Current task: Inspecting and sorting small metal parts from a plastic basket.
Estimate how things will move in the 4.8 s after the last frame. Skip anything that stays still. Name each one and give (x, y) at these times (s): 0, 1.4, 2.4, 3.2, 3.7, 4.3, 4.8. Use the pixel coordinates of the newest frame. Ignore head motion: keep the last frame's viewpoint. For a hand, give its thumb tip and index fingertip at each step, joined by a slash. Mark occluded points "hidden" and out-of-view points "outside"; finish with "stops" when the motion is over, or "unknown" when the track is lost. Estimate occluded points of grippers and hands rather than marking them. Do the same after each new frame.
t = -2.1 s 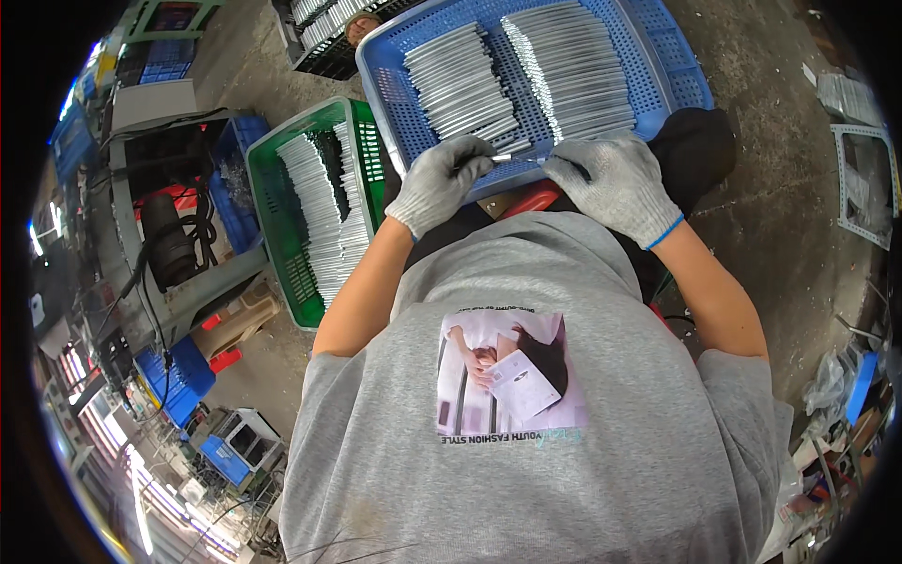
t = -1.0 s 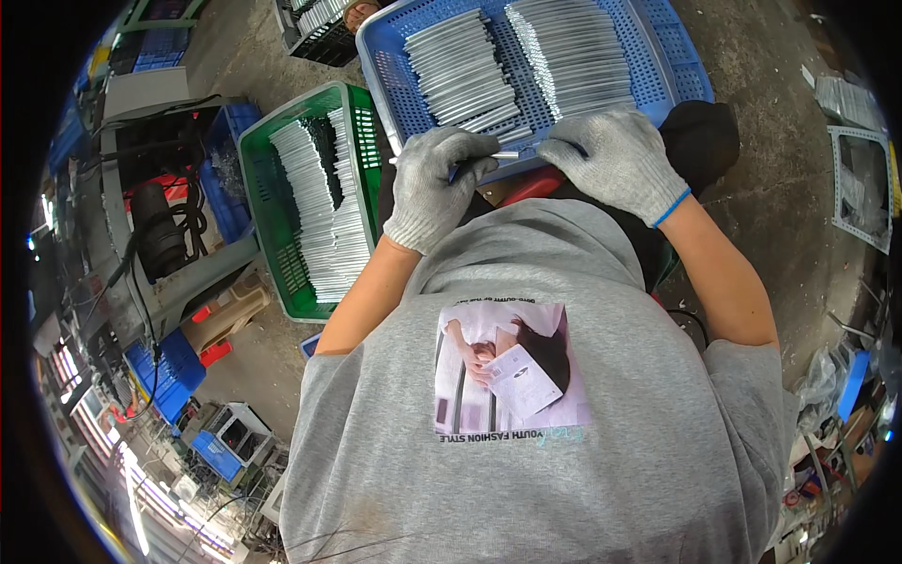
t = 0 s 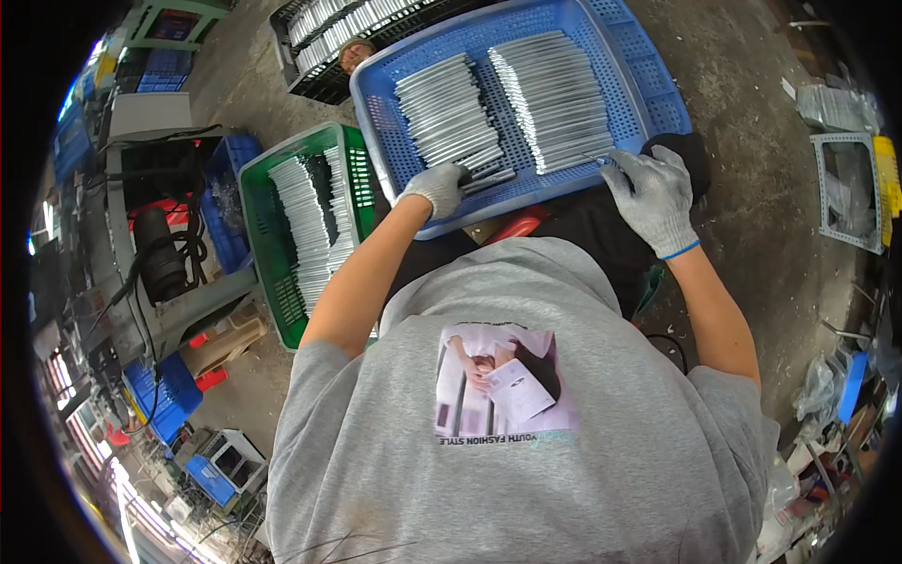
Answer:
blue-handled deburring tool: (609, 164) (622, 160) (467, 216) (453, 207) (456, 217) (452, 225) (455, 225)
bunch of silver metal tubes: hidden (596, 147) (385, 183) (400, 225) (394, 227) (393, 244) (392, 249)
left hand: (454, 188)/(466, 180) (600, 159)/(587, 145) (408, 195)/(409, 171) (405, 244)/(404, 225) (400, 243)/(400, 230) stops
right hand: (603, 167)/(614, 156) (618, 162)/(628, 144) (459, 226)/(479, 217) (449, 214)/(477, 207) (457, 224)/(486, 215) (455, 226)/(483, 219) (460, 225)/(482, 224)

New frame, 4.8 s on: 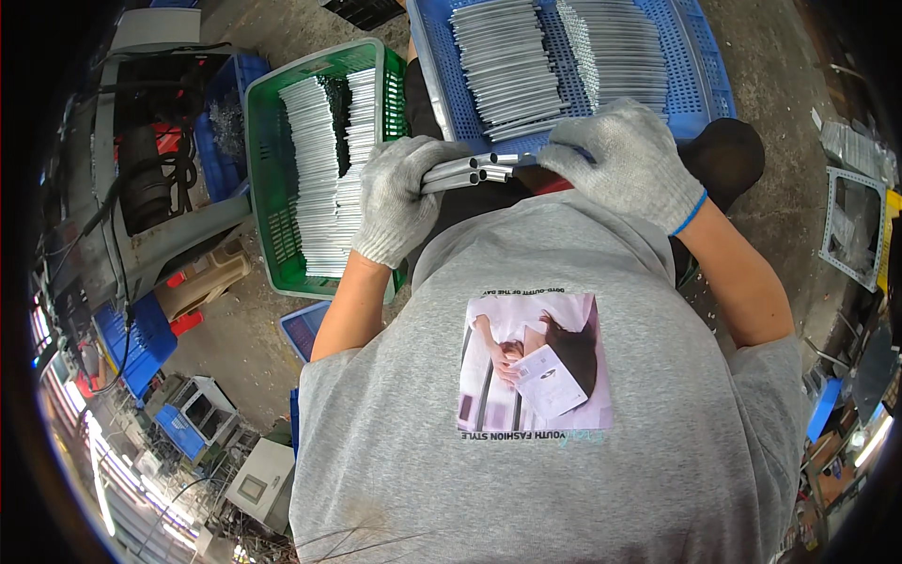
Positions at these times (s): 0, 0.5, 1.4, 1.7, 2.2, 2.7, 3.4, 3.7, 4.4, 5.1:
blue-handled deburring tool: (537, 158) (545, 155) (597, 133) (573, 145) (559, 156) (569, 158) (572, 166) (600, 135) (654, 125) (598, 111)
bunch of silver metal tubes: (452, 173) (455, 170) (493, 117) (470, 135) (472, 153) (483, 161) (493, 182) (505, 166) (558, 107) (512, 115)
left hand: (460, 167)/(462, 152) (455, 169)/(463, 149) (511, 129)/(502, 111) (466, 153)/(475, 138) (485, 172)/(482, 149) (490, 169)/(492, 152) (490, 168)/(505, 153) (492, 152)/(511, 137) (570, 106)/(560, 93) (518, 143)/(523, 98)
right hand: (547, 158)/(564, 164) (546, 156)/(553, 159) (598, 142)/(603, 130) (575, 150)/(581, 148) (572, 165)/(579, 156) (575, 167)/(582, 161) (576, 167)/(576, 168) (605, 137)/(606, 135) (655, 125)/(658, 119) (602, 116)/(604, 104)

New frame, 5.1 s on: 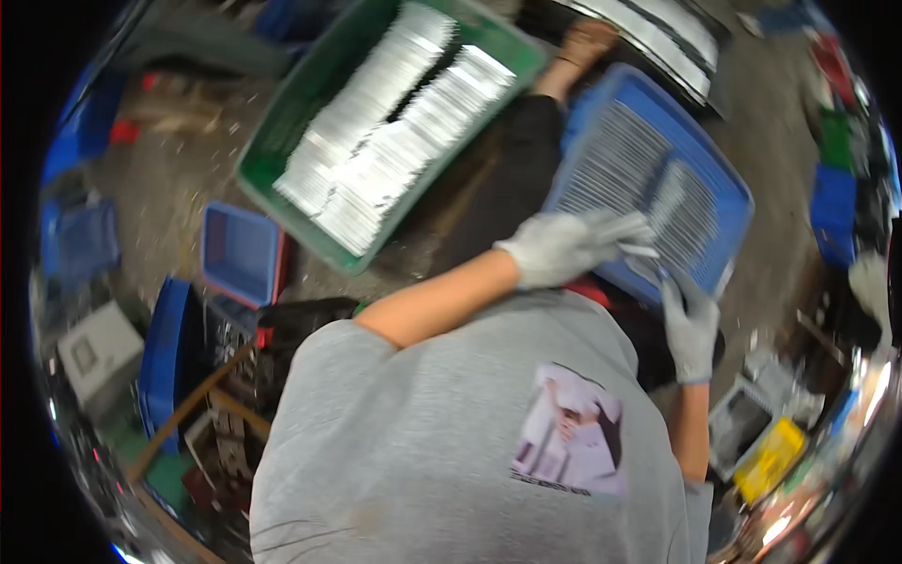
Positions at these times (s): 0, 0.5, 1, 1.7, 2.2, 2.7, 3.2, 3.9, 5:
blue-handled deburring tool: (664, 275) (657, 295) (643, 291) (638, 287) (637, 288) (661, 278) (652, 287) (632, 292) (631, 290)
bunch of silver metal tubes: (617, 233) (587, 216) (590, 230) (590, 240) (588, 239) (591, 218) (593, 216) (593, 243) (595, 259)
left hand: (607, 256)/(632, 227) (584, 233)/(599, 225) (570, 226)/(594, 227) (595, 240)/(604, 233) (593, 236)/(605, 233) (591, 224)/(586, 214) (596, 232)/(595, 215) (590, 249)/(599, 242) (605, 260)/(609, 251)
right hand: (667, 283)/(669, 272) (655, 303)/(659, 290) (642, 302)/(643, 296) (644, 296)/(636, 295) (641, 297)/(631, 293) (659, 280)/(655, 280) (648, 290)/(644, 292) (638, 298)/(637, 299) (638, 298)/(635, 294)

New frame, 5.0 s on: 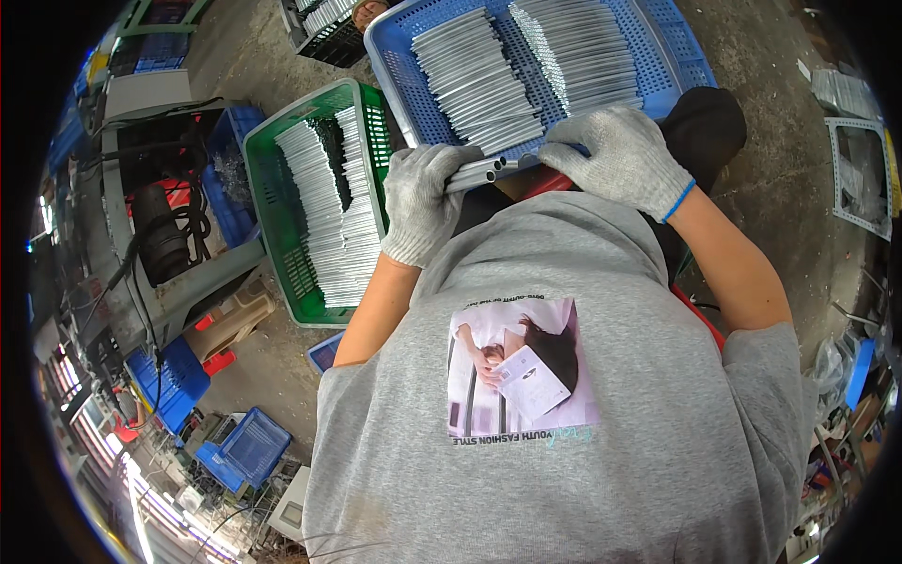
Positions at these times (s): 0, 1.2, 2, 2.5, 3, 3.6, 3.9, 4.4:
blue-handled deburring tool: (540, 157) (574, 130) (551, 155) (551, 153) (549, 153) (571, 122) (579, 134) (560, 148)
bunch of silver metal tubes: (468, 175) (490, 128) (481, 150) (480, 156) (478, 158) (487, 134) (498, 126) (488, 141)
left hand: (476, 167)/(474, 155) (502, 137)/(494, 126) (478, 159)/(480, 147) (483, 159)/(484, 148) (480, 163)/(485, 149) (492, 139)/(481, 131) (498, 131)/(492, 118) (497, 152)/(486, 143)
right hand: (547, 158)/(557, 153) (570, 142)/(580, 142) (556, 159)/(566, 157) (553, 156)/(563, 154) (549, 154)/(559, 155) (565, 125)/(578, 134) (574, 137)/(586, 141) (561, 154)/(571, 152)

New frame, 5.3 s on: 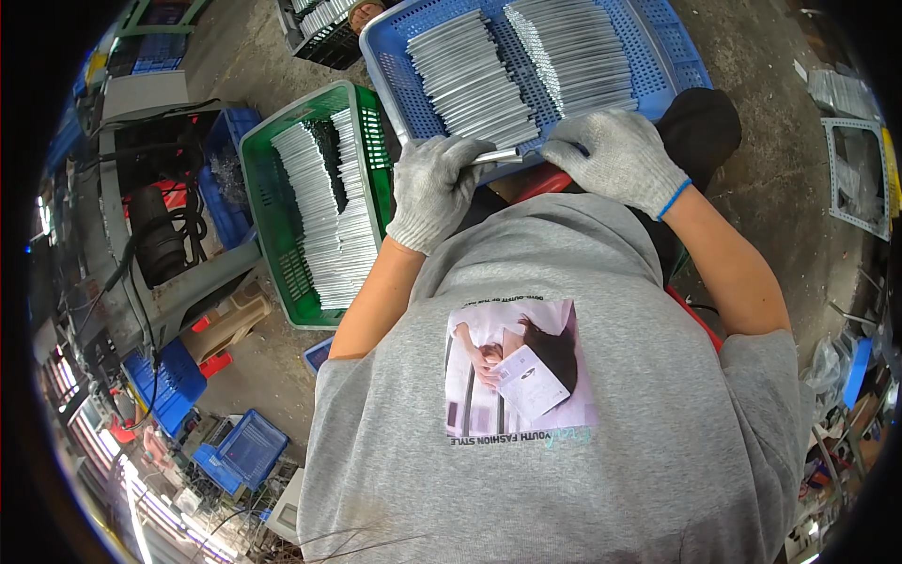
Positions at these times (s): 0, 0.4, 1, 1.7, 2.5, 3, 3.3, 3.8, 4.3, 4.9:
blue-handled deburring tool: (541, 145) (543, 147) (547, 136) (569, 135) (547, 157) (544, 153) (544, 155) (547, 152) (544, 147) (614, 104)
bunch of silver metal tubes: (478, 158) (480, 157) (481, 145) (487, 137) (480, 160) (477, 158) (477, 151) (477, 149) (475, 147) (493, 132)
left hand: (482, 161)/(488, 148) (477, 160)/(489, 147) (485, 147)/(484, 137) (491, 135)/(492, 128) (484, 165)/(494, 152) (491, 161)/(492, 149) (489, 157)/(489, 144) (498, 158)/(495, 142) (491, 156)/(490, 140) (508, 129)/(502, 122)
right hand: (544, 148)/(558, 155) (546, 149)/(559, 154) (543, 137)/(552, 144) (563, 138)/(576, 139) (550, 154)/(567, 156) (547, 150)/(561, 154) (546, 160)/(561, 160) (548, 155)/(560, 156) (537, 146)/(552, 147) (611, 104)/(624, 107)

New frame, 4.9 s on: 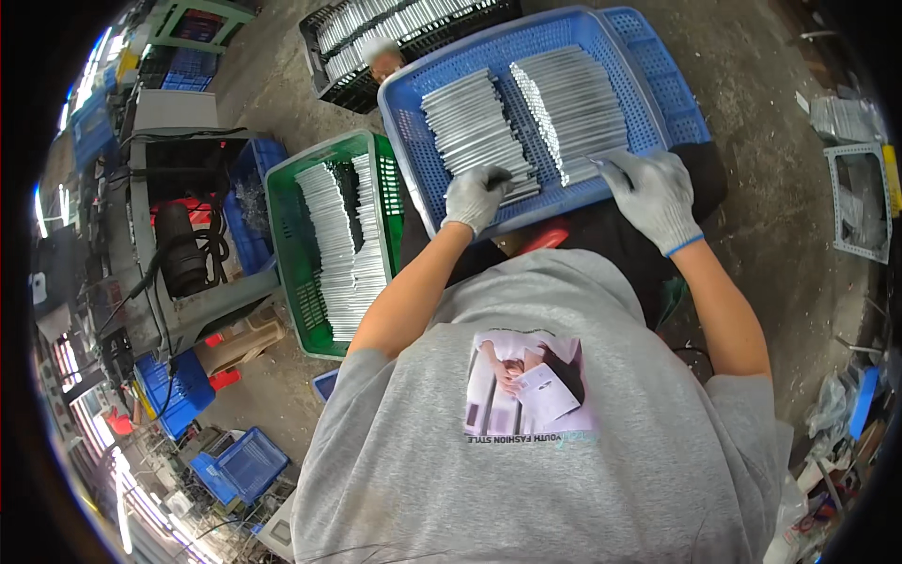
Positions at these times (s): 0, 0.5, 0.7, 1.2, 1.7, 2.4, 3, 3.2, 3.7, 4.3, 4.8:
blue-handled deburring tool: (605, 165) (645, 173) (642, 172) (641, 163) (643, 165) (545, 140) (437, 128) (453, 138) (496, 166) (511, 182) (518, 181)
bunch of silver metal tubes: hidden hidden (607, 170) (617, 167) (613, 136) (486, 109) (486, 205) (480, 225) (423, 199) (452, 204) (447, 210)
left hand: (511, 185)/(506, 178) (575, 176)/(573, 160) (622, 172)/(603, 159) (631, 172)/(617, 159) (623, 148)/(613, 135) (510, 120)/(519, 100) (496, 227)/(493, 202) (490, 239)/(485, 205) (436, 213)/(430, 199) (452, 227)/(444, 201) (447, 210)/(452, 193)
right hand: (600, 165)/(614, 166) (636, 178)/(646, 155) (638, 174)/(649, 160) (639, 168)/(648, 155) (642, 167)/(651, 156) (494, 200)/(484, 177) (427, 134)/(441, 142) (426, 185)/(442, 196) (493, 172)/(492, 157) (511, 189)/(512, 177) (517, 185)/(527, 181)

